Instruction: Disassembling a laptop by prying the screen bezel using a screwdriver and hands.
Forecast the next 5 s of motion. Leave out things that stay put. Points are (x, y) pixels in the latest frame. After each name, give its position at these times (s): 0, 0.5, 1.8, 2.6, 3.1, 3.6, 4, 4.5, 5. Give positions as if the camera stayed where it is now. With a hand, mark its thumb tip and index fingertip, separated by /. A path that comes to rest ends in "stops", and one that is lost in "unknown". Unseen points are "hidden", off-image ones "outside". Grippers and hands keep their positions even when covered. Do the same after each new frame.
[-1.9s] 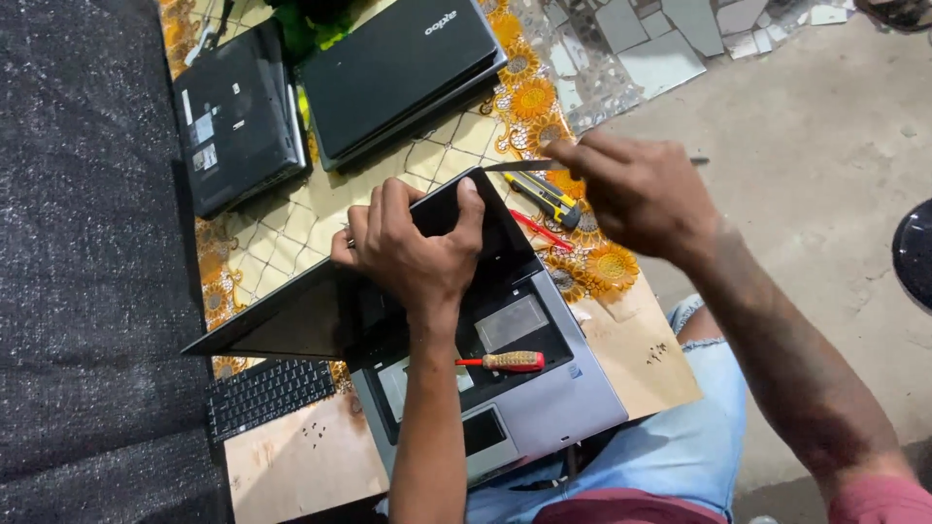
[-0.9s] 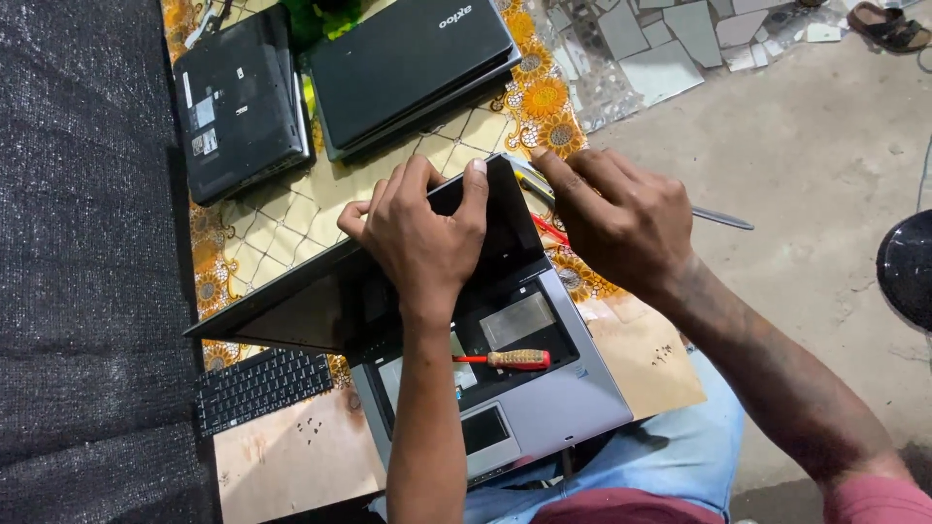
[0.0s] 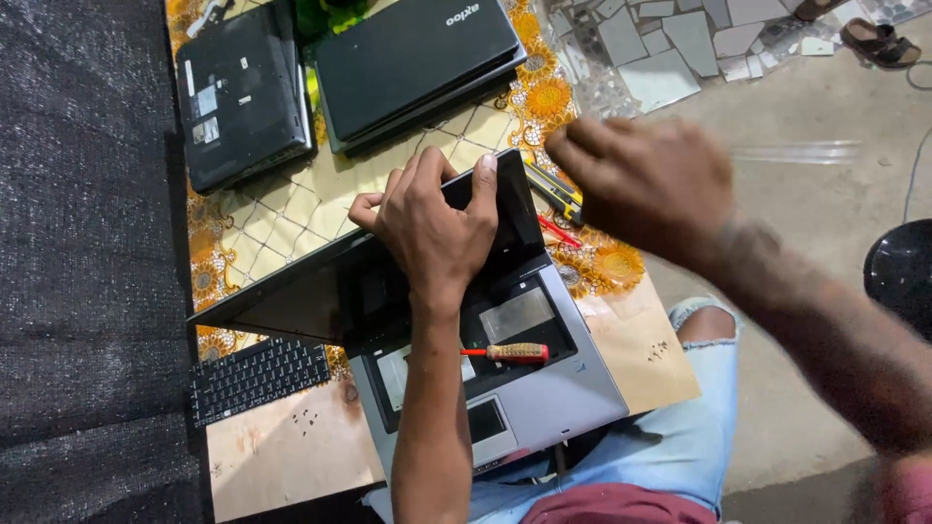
flat metal pry tool: (746, 153) (720, 30) (665, 253) (674, 203) (683, 134) (674, 153) (690, 211) (663, 244) (748, 53)
open silver laptop: (449, 329) (447, 336) (444, 332) (437, 337) (443, 338) (460, 338) (459, 336) (449, 344) (435, 347)
left hand: (490, 161)/(459, 189) (482, 163)/(460, 190) (510, 157)/(463, 162) (508, 155)/(462, 164) (502, 158)/(466, 172) (513, 158)/(473, 168) (519, 161)/(474, 169) (522, 159)/(469, 171) (526, 159)/(470, 175)
right hand: (591, 165)/(561, 150) (582, 110)/(549, 115) (551, 171)/(529, 154) (551, 168)/(520, 144) (557, 144)/(540, 159) (555, 159)/(540, 169) (578, 162)/(534, 146) (556, 180)/(532, 143) (567, 124)/(538, 130)

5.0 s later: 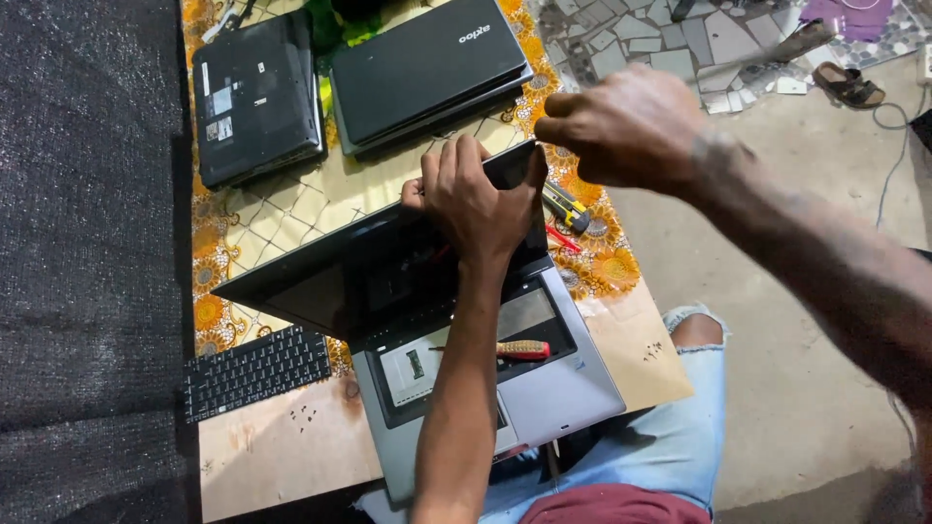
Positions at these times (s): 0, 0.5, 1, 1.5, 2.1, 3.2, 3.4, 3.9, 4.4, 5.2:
flat metal pry tool: (743, 67) (711, 151) (693, 154) (694, 39) (684, 67) (692, 119) (686, 127) (545, 135) hidden hidden
black screen bezel frame: (390, 258) (388, 259) (382, 260) (382, 263) (385, 261) (385, 261) (384, 264) (382, 271) (380, 279) (394, 281)
open silver laptop: (454, 325) (449, 328) (441, 325) (441, 330) (445, 330) (445, 333) (443, 334) (440, 330) stops
left hand: (548, 150)/(491, 167) (538, 146)/(487, 160) (547, 148)/(485, 160) (544, 146)/(489, 155) (523, 155)/(507, 138) (529, 166)/(506, 144) (522, 181)/(507, 153) (528, 184)/(509, 164) (523, 181)/(503, 177) (465, 197)/(453, 195)
right hand: (581, 125)/(554, 131) (545, 142)/(558, 130) (560, 156)/(549, 137) (573, 125)/(532, 132) (559, 132)/(521, 143) (565, 148)/(546, 154) (560, 158)/(549, 162) (518, 156)/(506, 143) (516, 151)/(511, 144) (515, 146)/(505, 141)

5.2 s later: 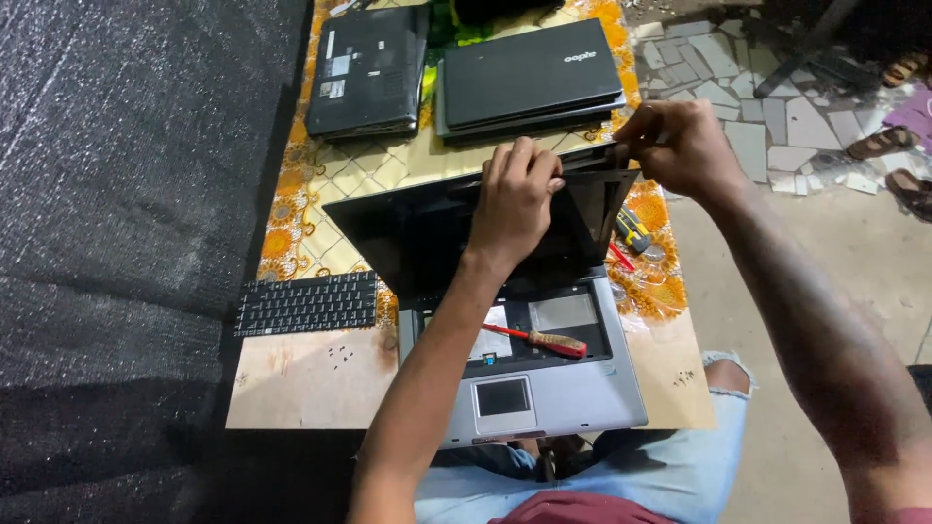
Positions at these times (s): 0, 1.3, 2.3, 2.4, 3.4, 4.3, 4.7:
black screen bezel frame: (478, 237) (479, 232) (488, 248) (489, 247) (505, 258) (488, 232) (486, 226)
left hand: (561, 178)/(552, 174) (395, 258)/(398, 251) (370, 262)/(360, 258) (368, 265)/(365, 260) (393, 301)/(395, 301) (344, 190)/(347, 173) (450, 167)/(447, 179)
right hand: (618, 144)/(611, 137) (612, 143)/(617, 139) (619, 145)/(621, 140) (622, 143)/(623, 141) (621, 143)/(627, 136) (614, 138)/(625, 133) (644, 208)/(637, 200)

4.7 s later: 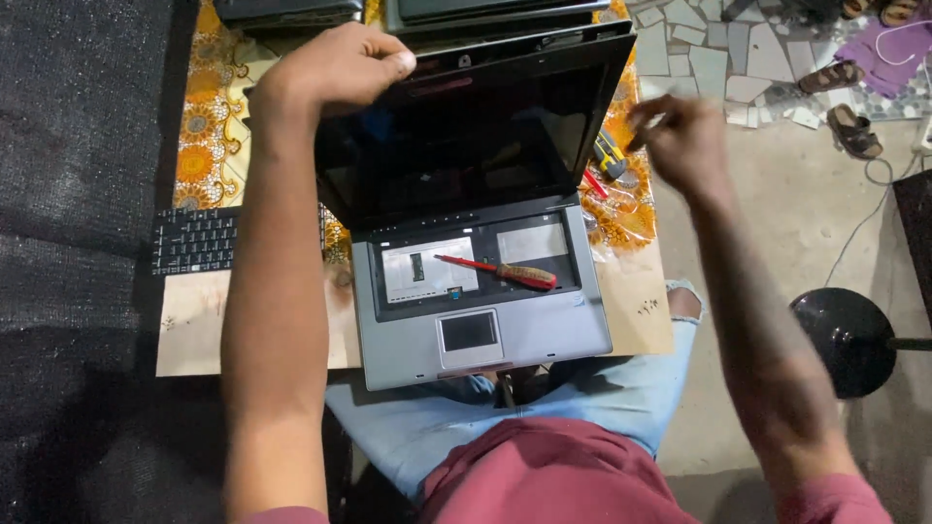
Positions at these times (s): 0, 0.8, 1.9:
black screen bezel frame: (454, 141) (465, 139) (474, 174)
left hand: (410, 60)/(406, 78) (423, 84)/(406, 51) (415, 63)/(398, 82)
right hand: (633, 125)/(625, 115) (571, 173)/(581, 161) (584, 175)/(584, 171)

